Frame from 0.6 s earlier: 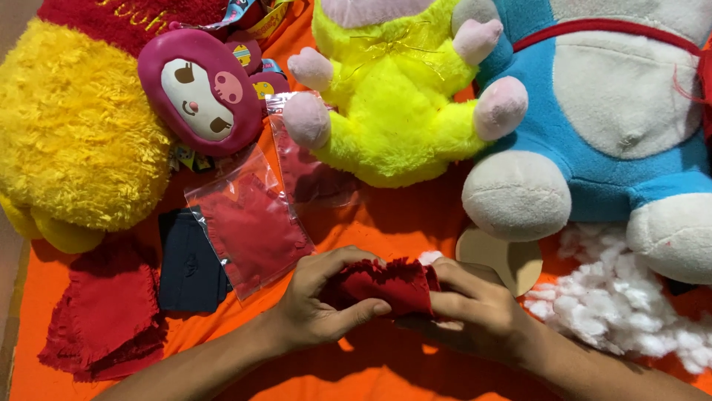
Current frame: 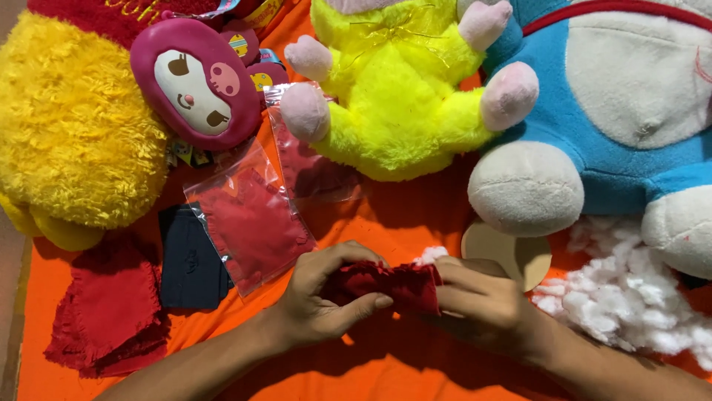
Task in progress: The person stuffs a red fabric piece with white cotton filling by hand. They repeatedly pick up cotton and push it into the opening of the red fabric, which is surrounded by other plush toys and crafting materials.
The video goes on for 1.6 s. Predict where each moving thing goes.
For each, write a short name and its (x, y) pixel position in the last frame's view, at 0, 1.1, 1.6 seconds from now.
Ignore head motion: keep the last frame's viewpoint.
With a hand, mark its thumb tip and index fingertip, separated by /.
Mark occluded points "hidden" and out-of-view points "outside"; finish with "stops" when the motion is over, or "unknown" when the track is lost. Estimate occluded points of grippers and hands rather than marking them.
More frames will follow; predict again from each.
red fabric pouch: (389, 287) (398, 300) (400, 301)
left hand: (389, 299)/(380, 266) (394, 312)/(378, 281) (396, 299)/(378, 277)
right hand: (422, 311)/(417, 298) (421, 305)/(424, 296) (420, 302)/(445, 298)

